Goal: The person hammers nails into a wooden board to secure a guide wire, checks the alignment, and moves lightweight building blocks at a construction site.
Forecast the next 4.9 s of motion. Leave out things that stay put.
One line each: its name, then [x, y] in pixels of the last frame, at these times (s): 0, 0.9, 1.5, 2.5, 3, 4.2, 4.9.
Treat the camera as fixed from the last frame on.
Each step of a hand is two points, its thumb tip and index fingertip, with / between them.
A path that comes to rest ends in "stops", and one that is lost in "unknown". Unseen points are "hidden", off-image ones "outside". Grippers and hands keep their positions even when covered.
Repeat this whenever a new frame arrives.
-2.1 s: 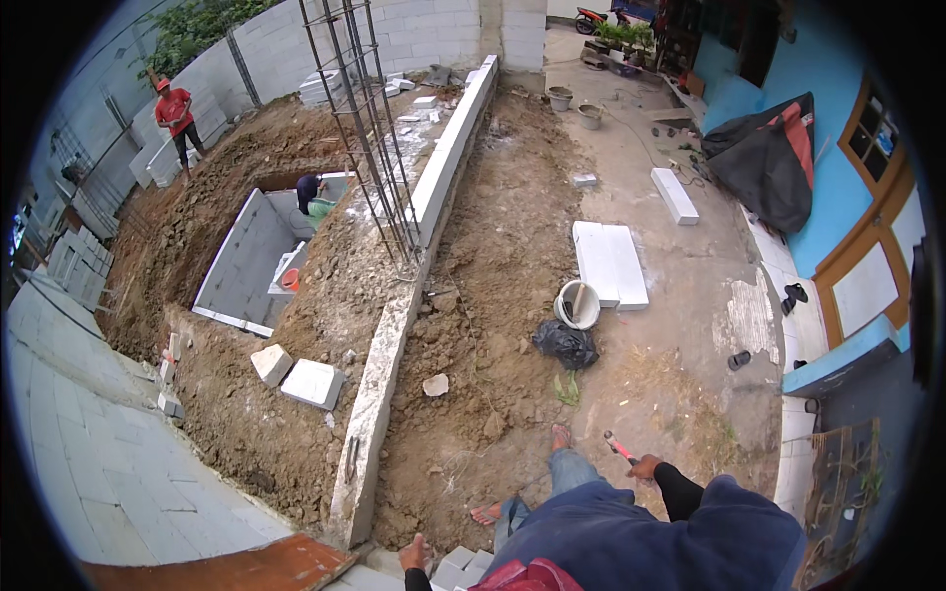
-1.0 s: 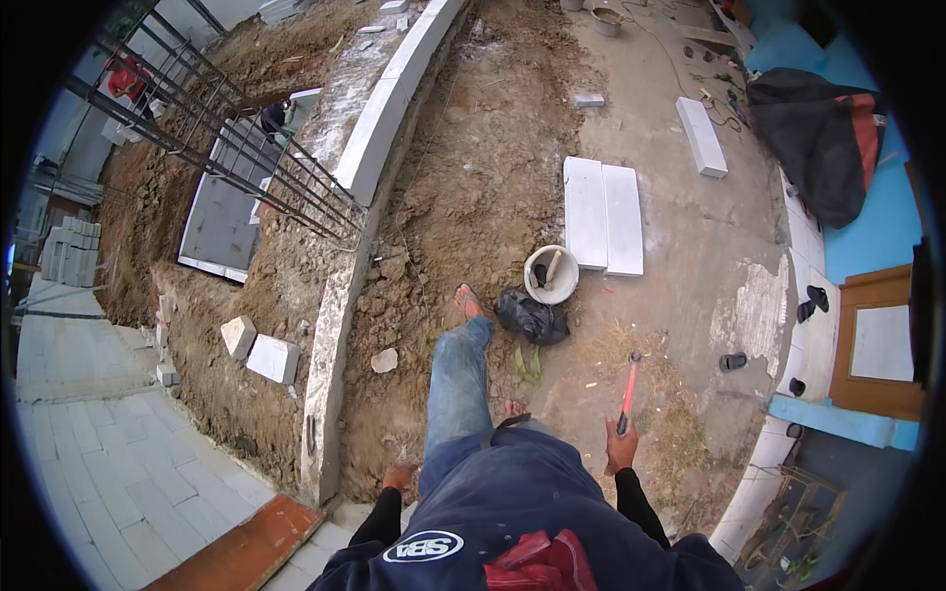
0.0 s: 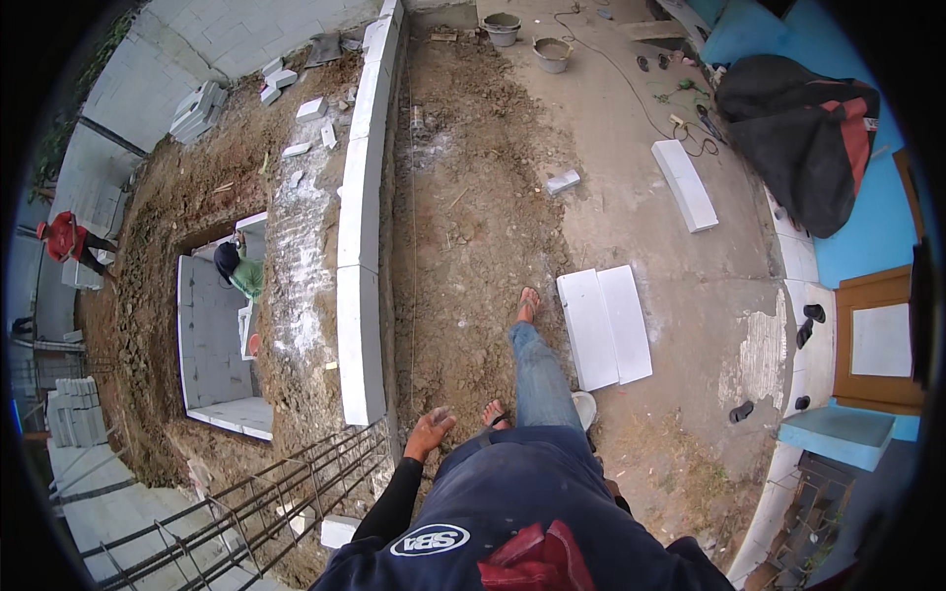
red-handled ball-peen hammer: [633, 371] [599, 151] hidden [497, 25] [482, 12] [470, 33] [465, 34]
left hand: [453, 418]/[445, 409] [445, 172]/[428, 195] [427, 91]/[414, 112] [416, 16]/[410, 21] outside/[395, 5] [388, 1]/[385, 2] [388, 2]/[385, 4]
right hand: [590, 480]/[598, 485] [595, 163]/[600, 166] [535, 104]/[539, 106] [493, 26]/[497, 30] [475, 13]/[482, 15] [465, 35]/[469, 34] [461, 36]/[467, 36]

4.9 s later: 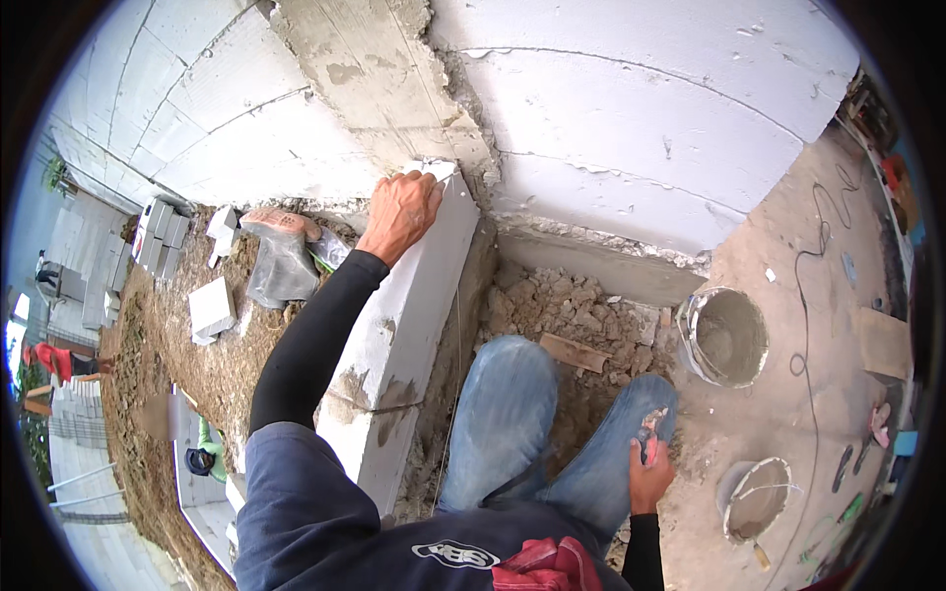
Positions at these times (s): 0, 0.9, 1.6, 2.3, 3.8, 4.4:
red-handled ball-peen hammer: [650, 439] [661, 433] [664, 431] [660, 426] [437, 69] [488, 2]
thin white guide string: [452, 384] [384, 422] hidden hidden hidden hidden
small steel nail: hidden [402, 74] [405, 72] [398, 77] hidden [423, 88]
left hand: [439, 184]/[425, 192] [403, 80]/[395, 76] [402, 76]/[407, 75] [408, 78]/[415, 76] [425, 73]/[424, 72] [442, 85]/[438, 84]
right hand: [636, 445]/[650, 454] [645, 438]/[659, 443] [648, 435]/[661, 440] [645, 430]/[658, 437] [483, 84]/[509, 63] [528, 48]/[558, 36]

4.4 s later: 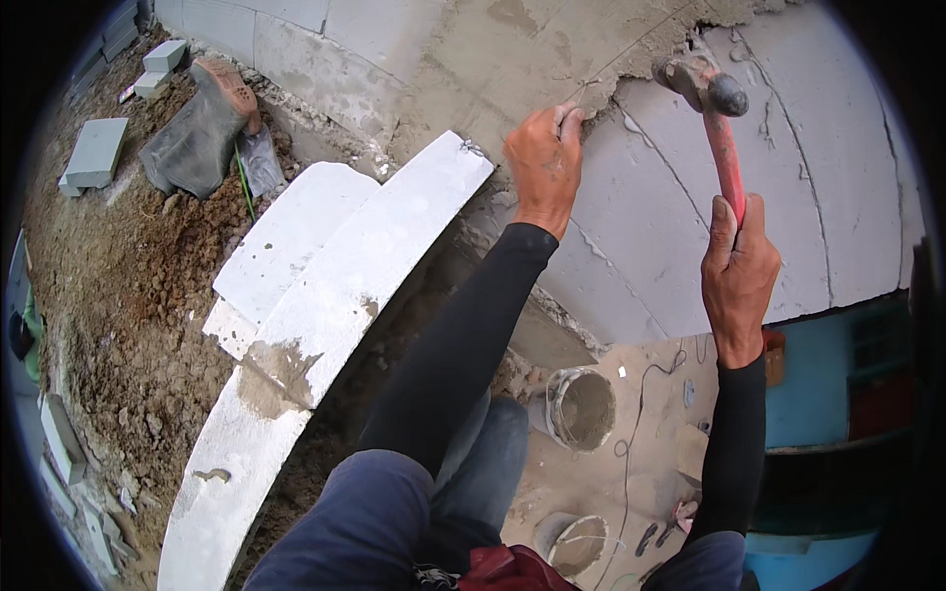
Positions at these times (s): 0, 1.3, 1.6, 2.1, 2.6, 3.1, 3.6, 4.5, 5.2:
red-handled ball-peen hammer: [721, 145] [731, 154] [682, 141] [651, 139] [662, 165] [540, 411] [512, 441] stops
thin white guide string: hidden hidden hidden hidden hidden hidden hidden [266, 473] [348, 354]
small steel nail: [573, 103] [589, 78] stops
left hand: [578, 111]/[570, 104] [564, 107]/[561, 111] [563, 106]/[560, 111] [560, 106]/[558, 111] [557, 106]/[551, 110] [568, 87]/[553, 80] [566, 85]/[554, 80] [550, 65]/[528, 55] [556, 81]/[536, 72]
right hand: [716, 199]/[728, 205] [682, 189]/[686, 209] [656, 181]/[662, 196] [650, 180]/[657, 195] [648, 208]/[654, 225] [536, 434]/[529, 445] [509, 460]/[502, 470] [509, 460]/[499, 470] [511, 469]/[502, 482]

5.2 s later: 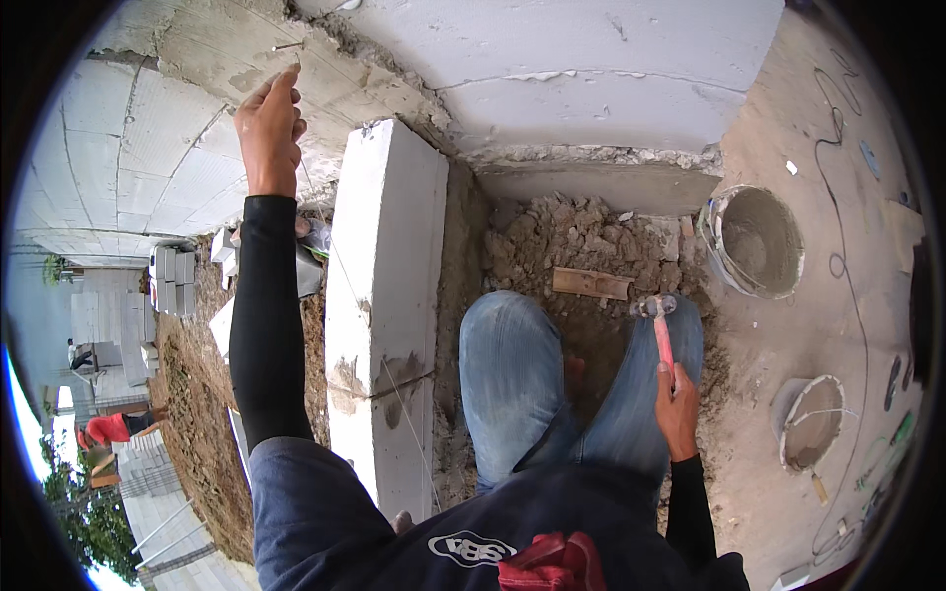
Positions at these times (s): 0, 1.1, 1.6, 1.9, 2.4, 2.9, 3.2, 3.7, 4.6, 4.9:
red-handled ball-peen hammer: [662, 337] [824, 381] [683, 571] outside outside outside outside outside outside outside
thin white guide string: [377, 347] outside outside outside outside hidden hidden hidden hidden outside
left hand: [298, 72]/[301, 75] outside outside outside unknown
right hand: [664, 366]/[668, 384] [846, 403]/[850, 417] [618, 505]/[647, 496] outside outside outside outside outside outside outside

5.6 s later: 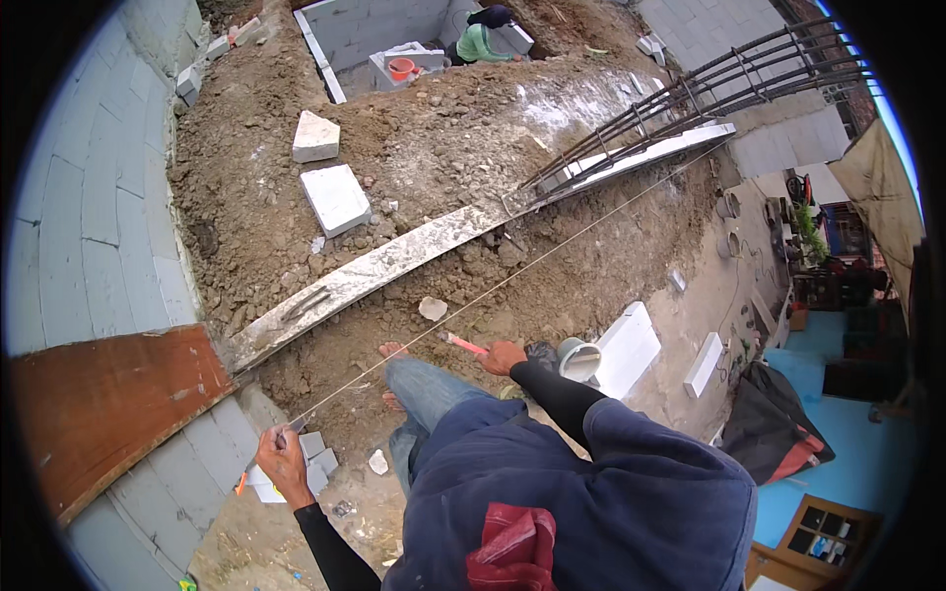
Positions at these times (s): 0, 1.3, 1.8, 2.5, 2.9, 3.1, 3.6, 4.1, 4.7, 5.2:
red-handled ball-peen hammer: [464, 344] [414, 265] [413, 266] [456, 339] [405, 324] [381, 317] [299, 291] [266, 336] [211, 371] [194, 377]
thin white guide string: [429, 331] [373, 356] [314, 387] stops
small steel nail: hidden hidden hidden hidden [207, 388] [199, 388] [176, 408] stops
left hand: [283, 434]/[283, 431] [309, 397]/[310, 398] [271, 335]/[266, 342] [247, 324]/[248, 323] [207, 390]/[204, 387] [199, 396]/[196, 393] [177, 410]/[171, 407] unknown
right hand: [476, 357]/[488, 351] [428, 275]/[433, 267] [424, 278]/[432, 270] [464, 333]/[460, 339] [488, 279]/[483, 281] [471, 260]/[465, 263] [298, 305]/[306, 309] [272, 352]/[276, 350] [222, 380]/[225, 377] [205, 388]/[208, 383]

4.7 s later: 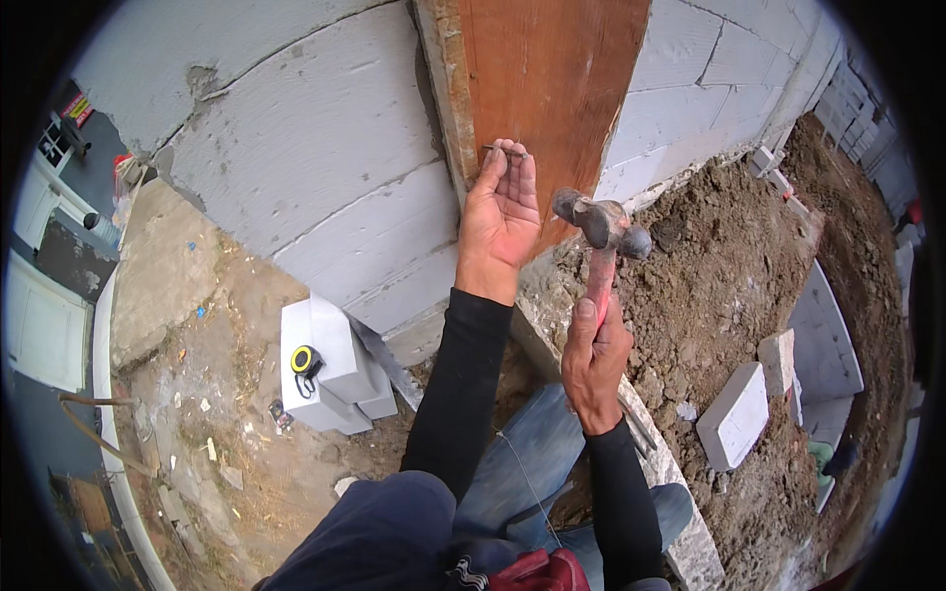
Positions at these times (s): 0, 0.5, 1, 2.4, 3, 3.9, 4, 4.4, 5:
red-handled ball-peen hammer: [600, 275] [589, 227] [635, 228] [595, 322] [590, 325] [582, 243] [540, 215] [549, 215] [562, 230]
left hand: [494, 153]/[498, 145] [492, 151]/[494, 146] [496, 147]/[499, 144] [487, 156]/[478, 133] [494, 157]/[442, 128] stops
right hand: [583, 303]/[581, 308] [568, 254]/[567, 261] [580, 250]/[576, 243] [586, 343]/[579, 348] [582, 348]/[578, 357] [547, 249]/[553, 253] [531, 251]/[539, 255] stops

